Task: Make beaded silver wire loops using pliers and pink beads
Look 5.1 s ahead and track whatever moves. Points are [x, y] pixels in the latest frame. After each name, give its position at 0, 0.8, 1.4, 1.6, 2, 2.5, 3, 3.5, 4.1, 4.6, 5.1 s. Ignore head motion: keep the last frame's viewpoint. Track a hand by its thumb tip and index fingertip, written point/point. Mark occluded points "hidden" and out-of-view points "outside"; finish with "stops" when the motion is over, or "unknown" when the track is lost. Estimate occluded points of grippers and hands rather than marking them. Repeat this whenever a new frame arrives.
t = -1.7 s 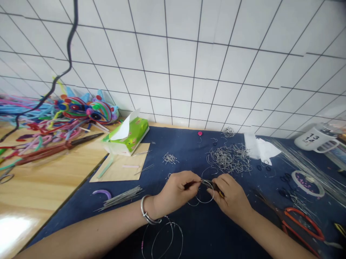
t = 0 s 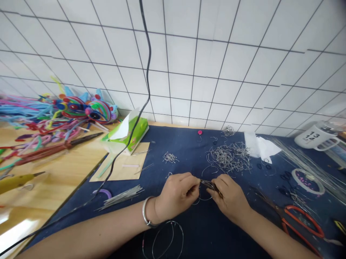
yellow-handled pliers: [211, 186] [218, 179] [214, 179] [215, 180] [215, 182] [213, 185] [212, 185] [208, 194] [207, 202] [208, 205] [208, 186]
silver wire loop: [204, 190] [200, 182] [199, 180] [198, 179] [199, 179] [197, 178] [194, 181] [194, 189] [198, 200] [198, 203] [194, 182]
left hand: [194, 185]/[198, 189] [193, 177]/[198, 178] [196, 175]/[199, 178] [198, 174]/[198, 180] [198, 174]/[198, 182] [195, 170]/[196, 175] [192, 166]/[192, 173] [195, 174]/[194, 180] [201, 188]/[198, 193] [203, 191]/[200, 197] [193, 168]/[193, 175]
right hand: [210, 190]/[211, 188] [217, 181]/[218, 179] [216, 183]/[220, 183] [216, 183]/[221, 183] [214, 185]/[219, 186] [212, 189]/[215, 189] [213, 193]/[212, 203] [208, 204]/[207, 212] [205, 213]/[203, 216] [205, 215]/[204, 220] [208, 196]/[209, 205]

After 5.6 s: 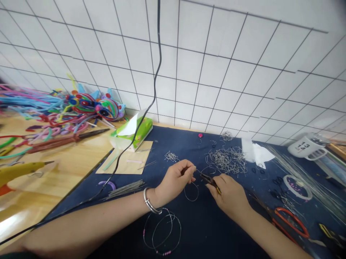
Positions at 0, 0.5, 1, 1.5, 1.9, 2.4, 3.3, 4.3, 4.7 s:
left hand: [196, 168]/[195, 172] [199, 174]/[199, 179] [200, 175]/[199, 178] [198, 174]/[199, 178] [199, 175]/[199, 178] [200, 176]/[199, 179] [199, 177]/[199, 182] stops
right hand: [210, 185]/[214, 186] [214, 180]/[219, 180] [216, 181]/[219, 178] [216, 183]/[219, 178] [216, 182]/[220, 180] [216, 182]/[220, 180] [215, 183]/[220, 184] stops

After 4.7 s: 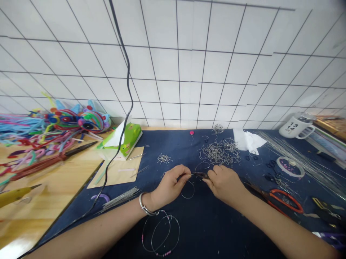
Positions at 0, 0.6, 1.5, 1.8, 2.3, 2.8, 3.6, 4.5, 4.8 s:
yellow-handled pliers: [204, 176] [204, 177] [212, 175] stops
silver wire loop: [193, 177] [191, 176] [191, 184] [191, 187] [187, 186] [188, 188] [186, 190] [189, 184] [191, 183]
left hand: [188, 175]/[191, 178] [187, 171]/[188, 174] [188, 174]/[190, 179] [186, 179]/[188, 186] [183, 179]/[184, 186] [185, 182]/[187, 189] [185, 182]/[185, 189] [182, 177]/[188, 184] [187, 190]/[190, 186]
right hand: [207, 179]/[212, 179] [207, 181]/[212, 181] [195, 177]/[195, 181] [195, 180]/[193, 183] [193, 181]/[191, 185] [191, 183]/[190, 189] [190, 187]/[188, 189] [193, 180]/[192, 184] [193, 177]/[193, 181]

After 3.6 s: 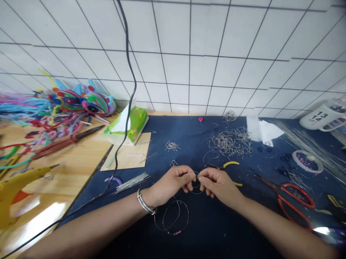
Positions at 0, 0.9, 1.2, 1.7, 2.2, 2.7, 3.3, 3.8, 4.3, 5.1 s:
silver wire loop: [197, 182] [200, 176] [202, 176] [198, 177] [196, 177] [195, 177] [196, 173] [198, 173] [197, 173] [199, 169]
left hand: [196, 174]/[196, 181] [193, 170]/[199, 176] [199, 184]/[202, 180] [194, 172]/[194, 177] [193, 169]/[193, 174] [191, 169]/[192, 174] [190, 168]/[192, 172] [193, 169]/[194, 173] [192, 168]/[193, 170] [185, 161]/[186, 158]
right hand: [201, 179]/[198, 181] [204, 172]/[203, 176] [204, 169]/[204, 173] [203, 171]/[201, 173] [203, 172]/[201, 176] [202, 174]/[201, 176] [204, 170]/[202, 172] [207, 169]/[205, 171] [199, 183]/[198, 164] [199, 178]/[201, 161]

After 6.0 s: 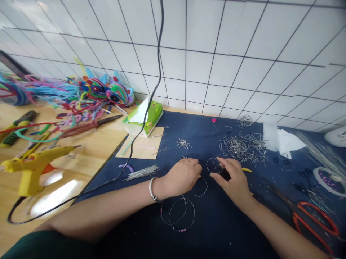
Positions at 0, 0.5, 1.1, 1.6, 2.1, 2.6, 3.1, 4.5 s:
silver wire loop: [214, 166] [201, 178] [204, 178] [206, 178] [216, 182] [215, 185] [210, 181] [210, 181]
silver wire loop: [200, 186] [192, 170] [195, 169] [204, 177] [212, 181] [211, 178] [210, 176] [199, 175]
left hand: [201, 176]/[200, 175] [186, 157]/[186, 160] [189, 158]/[189, 161] [198, 168]/[197, 169] [207, 176]/[209, 180] [206, 177]/[207, 178] [204, 170]/[206, 174] [201, 163]/[202, 167]
right hand: [213, 174]/[217, 158] [202, 189]/[204, 169] [209, 186]/[203, 178] [212, 181]/[207, 181] [217, 178]/[210, 178] [215, 180]/[210, 180] [220, 182]/[215, 176] [226, 179]/[222, 179]

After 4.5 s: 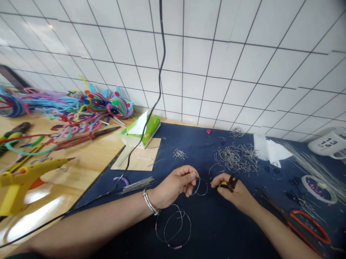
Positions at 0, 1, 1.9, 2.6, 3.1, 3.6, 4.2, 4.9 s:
yellow-handled pliers: [229, 184] [214, 200] [214, 198] [214, 198] [214, 193] [215, 192] [217, 191] [215, 197]
silver wire loop: [195, 185] [197, 203] [195, 199] [194, 198] [197, 196] [196, 196] [195, 191] [195, 195]
left hand: [196, 173]/[197, 177] [202, 185]/[204, 190] [203, 190]/[205, 195] [202, 189]/[205, 193] [203, 190]/[205, 194] [199, 189]/[202, 193] [196, 179]/[200, 179] [196, 180]/[202, 179]
right hand: [220, 188]/[217, 188] [213, 204]/[216, 225] [212, 201]/[219, 226] [212, 204]/[219, 226] [209, 199]/[217, 208] [212, 195]/[219, 195] [214, 197]/[219, 209] [210, 200]/[219, 207]

